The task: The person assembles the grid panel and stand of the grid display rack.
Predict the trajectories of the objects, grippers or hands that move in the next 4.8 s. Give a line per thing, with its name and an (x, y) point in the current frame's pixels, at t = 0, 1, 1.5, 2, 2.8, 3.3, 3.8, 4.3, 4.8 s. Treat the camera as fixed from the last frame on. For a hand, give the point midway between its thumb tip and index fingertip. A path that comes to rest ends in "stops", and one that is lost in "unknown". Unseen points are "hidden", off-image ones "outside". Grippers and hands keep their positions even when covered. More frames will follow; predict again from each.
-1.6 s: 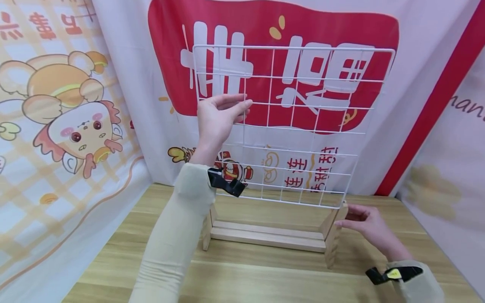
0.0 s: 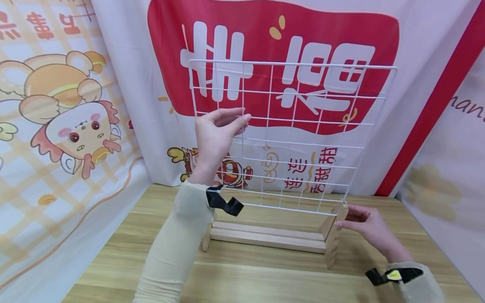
white wire grid panel: (280, 141) (282, 148) (280, 154) (278, 163) (277, 170) (277, 173) stops
left hand: (241, 110) (243, 117) (241, 126) (240, 134) (240, 144) (240, 147) (239, 148) (215, 150) (192, 145)
right hand: (332, 215) (333, 214) (333, 214) (333, 215) (334, 214) (350, 171) (354, 160) stops

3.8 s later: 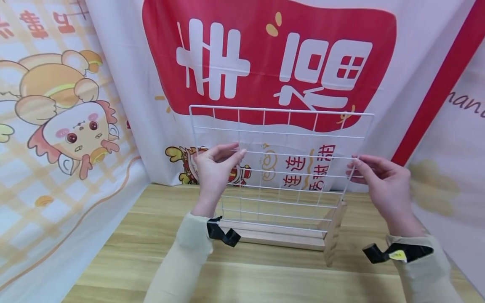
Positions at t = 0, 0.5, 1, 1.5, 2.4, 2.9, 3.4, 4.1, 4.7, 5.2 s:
white wire grid panel: (274, 173) (273, 174) (274, 174) (273, 176) (273, 175) (272, 177) (272, 178) (272, 182) stops
left hand: (236, 147) (212, 149) (189, 144) (194, 146) (194, 145) (194, 148) (194, 150) (196, 155) stops
right hand: (352, 158) (351, 158) (351, 159) (350, 158) (351, 158) (349, 158) (348, 160) (345, 165) stops

